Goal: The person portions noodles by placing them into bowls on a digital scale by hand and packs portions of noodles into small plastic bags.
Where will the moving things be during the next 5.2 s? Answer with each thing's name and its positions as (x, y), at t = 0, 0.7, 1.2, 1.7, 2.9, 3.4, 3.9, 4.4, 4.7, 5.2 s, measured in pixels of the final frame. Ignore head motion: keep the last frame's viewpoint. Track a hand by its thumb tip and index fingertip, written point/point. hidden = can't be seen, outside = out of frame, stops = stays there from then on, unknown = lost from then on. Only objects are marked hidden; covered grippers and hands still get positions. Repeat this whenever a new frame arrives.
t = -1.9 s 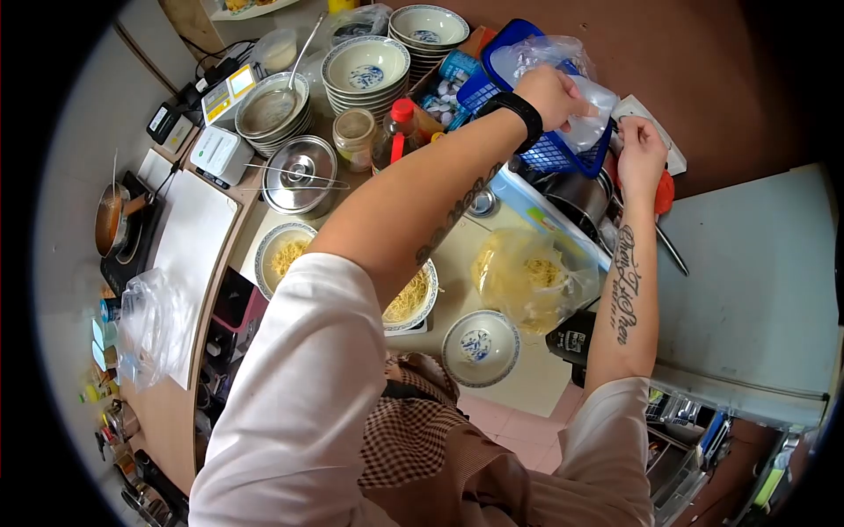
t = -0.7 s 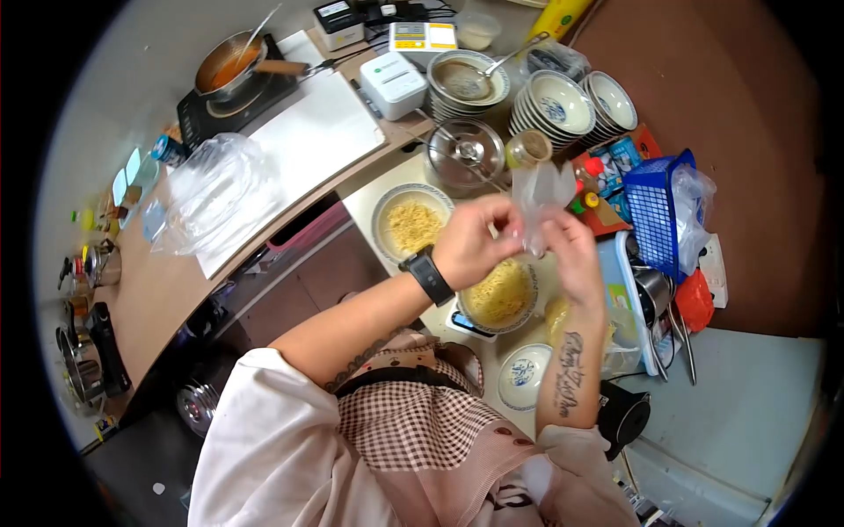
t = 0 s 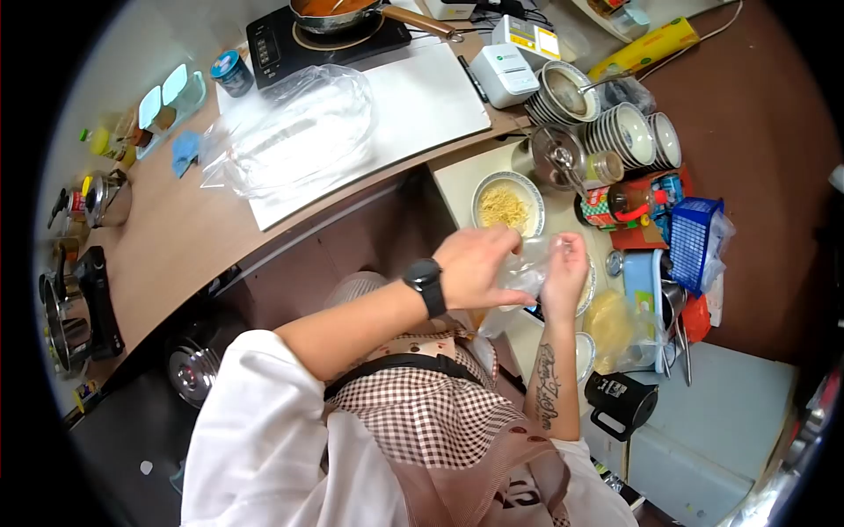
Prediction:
small clear plastic bag: (525, 270) (504, 287) (514, 298) (525, 304) (496, 300) (526, 311) (539, 313) (575, 307) (551, 316) (557, 318)
portion of yellow noodles: (560, 286) (560, 286) (557, 272) (565, 278) (448, 279) (514, 310) (527, 315) (525, 318) stops
left hand: (528, 295)/(512, 253) (497, 261)/(498, 245) (493, 284)/(487, 278) (517, 279)/(505, 281) (523, 284)/(520, 290) (544, 295)/(538, 296) (532, 283)/(520, 282) (581, 315)/(576, 309) (578, 291)/(578, 285) (555, 318)/(553, 303)
right hand: (552, 237)/(551, 238) (512, 315)/(516, 305) (562, 285)/(581, 264) (569, 283)/(570, 264) (516, 320)/(517, 304) (547, 294)/(537, 290) (569, 322)/(565, 325) (558, 311)/(563, 299) (570, 304)/(557, 299) (571, 316)/(569, 315)

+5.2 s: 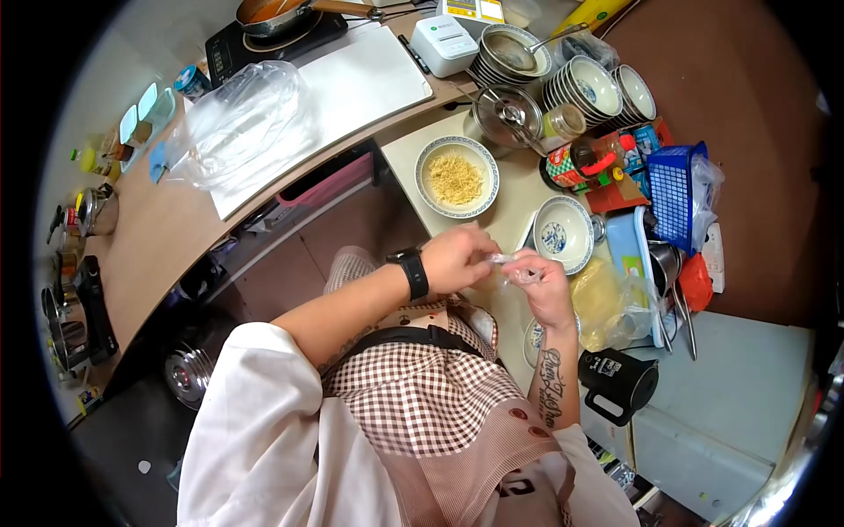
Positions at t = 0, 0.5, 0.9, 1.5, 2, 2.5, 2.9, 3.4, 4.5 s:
small clear plastic bag: (498, 274) (472, 270) (420, 220) (364, 254) (268, 104) (269, 116) stops
portion of yellow noodles: (468, 283) (458, 284) (411, 230) (367, 261) (268, 104) (269, 116) stops
left hand: (495, 273)/(494, 258) (498, 221)/(497, 248) (421, 154)/(424, 166) (359, 257)/(364, 230) (267, 123)/(259, 114) (377, 102)/(383, 84) (503, 301)/(511, 290) (490, 285)/(494, 276) (606, 302)/(625, 280)
right hand: (511, 268)/(510, 268) (506, 242)/(515, 251) (468, 255)/(479, 257) (424, 239)/(418, 254) (412, 293)/(417, 295) (462, 302)/(466, 306) (591, 351)/(590, 353) (635, 320)/(635, 316) (597, 328)/(601, 317)

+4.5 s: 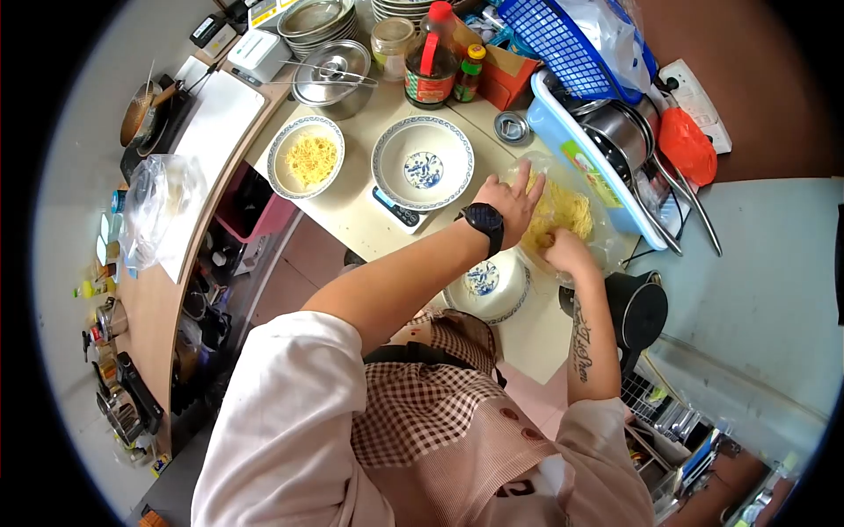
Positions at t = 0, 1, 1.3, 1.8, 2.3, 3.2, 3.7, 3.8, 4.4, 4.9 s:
portion of yellow noodles: hidden (561, 237) (565, 234) (668, 198) (461, 138) (424, 161) stops
bunch of long yellow noodles: hidden hidden hidden hidden hidden hidden hidden hidden (576, 213) (562, 228)
left hand: (515, 216)/(538, 176) (544, 191)/(546, 191) (530, 194)/(537, 191) (459, 249)/(458, 244) (367, 277)/(370, 273) (392, 284)/(397, 279) (505, 311)/(508, 306) (530, 311)/(532, 307) (581, 236)/(564, 197) (527, 181)/(521, 172)
right hand: (540, 252)/(549, 236) (549, 256)/(555, 236) (564, 244)/(573, 217) (692, 209)/(669, 150) (437, 133)/(444, 109) (549, 220)/(555, 213) (558, 230)/(564, 215) (562, 230)/(568, 219) (590, 219)/(592, 214) (586, 236)/(595, 228)

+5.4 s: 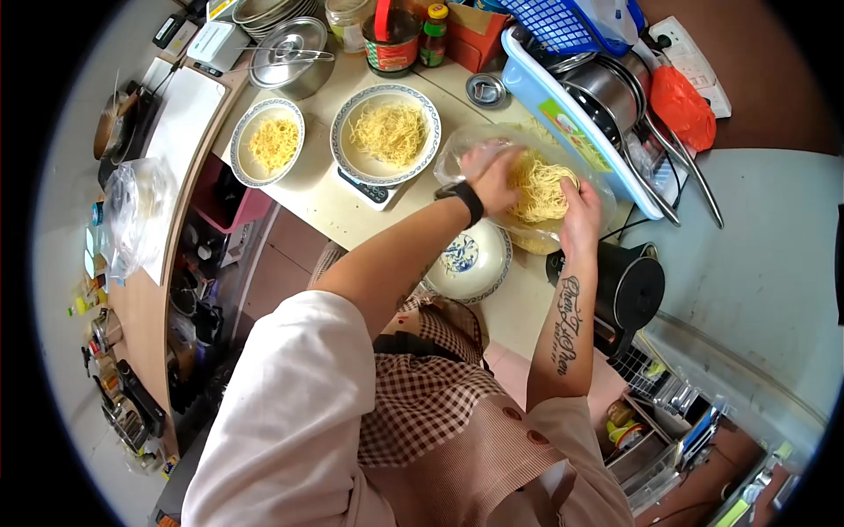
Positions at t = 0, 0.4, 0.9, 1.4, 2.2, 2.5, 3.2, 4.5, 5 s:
large plastic bag of noodles: (525, 184) (518, 186) (522, 187) (515, 185) (521, 188) (499, 188) (468, 186) stops
bunch of long yellow noodles: (542, 190) (575, 197) (685, 234) (586, 180) (757, 193) outside (325, 141) hidden hidden
left hand: (519, 189)/(517, 148) (522, 194)/(518, 183) (503, 203)/(507, 194) (535, 206)/(531, 187) (518, 229)/(524, 216) (506, 246)/(514, 210) (392, 300)/(404, 282) (331, 169)/(335, 170) (351, 108)/(360, 104)
right hand: (562, 181)/(559, 170) (612, 197)/(613, 178) (776, 267)/(780, 225) (630, 160)/(628, 146) unknown

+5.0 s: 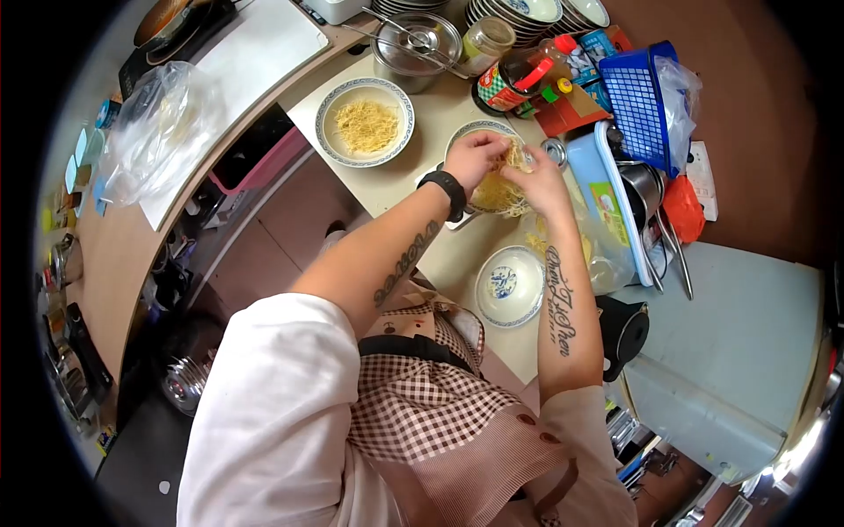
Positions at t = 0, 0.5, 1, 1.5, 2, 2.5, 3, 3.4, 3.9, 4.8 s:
small clump of noodle strands: (516, 158) (512, 164) (528, 136) (656, 157) (637, 218) (616, 269) (598, 306) (509, 290) stops
left hand: (502, 143)/(506, 141) (502, 172)/(500, 158) (507, 150)/(509, 141) (487, 179)/(480, 173) unknown
right hand: (509, 167)/(529, 147) (535, 145)/(550, 140) (537, 146)/(533, 142) (705, 135)/(704, 126) unknown

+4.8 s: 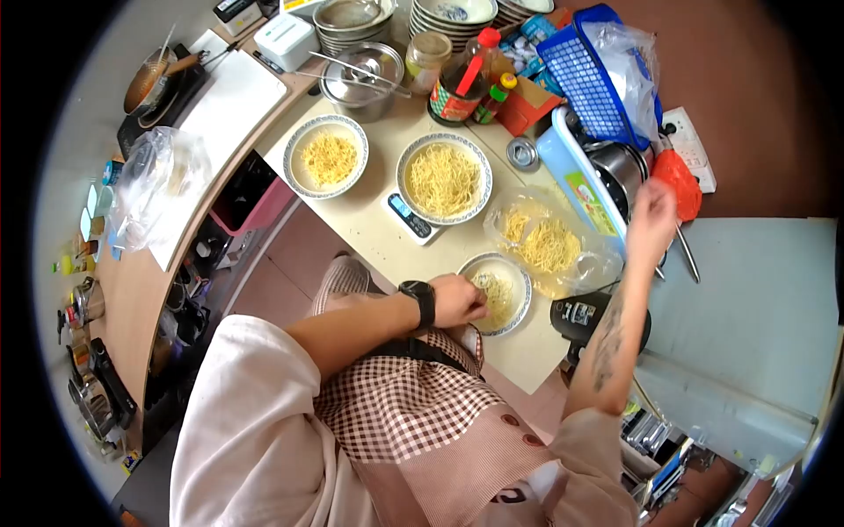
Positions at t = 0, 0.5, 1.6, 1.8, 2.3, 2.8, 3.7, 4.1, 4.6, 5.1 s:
portion of yellow noodles: (443, 180) (443, 180) (443, 180) (443, 180) (443, 180) (443, 180) (443, 180) (431, 176) (447, 181) (386, 224)
small clear plastic bag: hidden (637, 81) (716, 61) (680, 85) (489, 234) (415, 247) (369, 249) (356, 263) (355, 256) (376, 232)
left hand: (484, 313)/(476, 310) (481, 316)/(468, 312) (580, 233)/(568, 229) (625, 119)/(625, 67) (474, 199)/(465, 205) (412, 222)/(416, 233) (340, 222)/(339, 217) (338, 233)/(333, 230) (325, 224)/(332, 227) (393, 264)/(403, 258)
right hand: (637, 189)/(643, 182) (675, 90)/(673, 98) (776, 83)/(774, 77) (744, 92)/(733, 80) (548, 203)/(555, 204) (422, 235)/(427, 248) (383, 280)/(386, 272) (421, 181)/(446, 149) (435, 185)/(430, 165) (393, 213)/(382, 208)

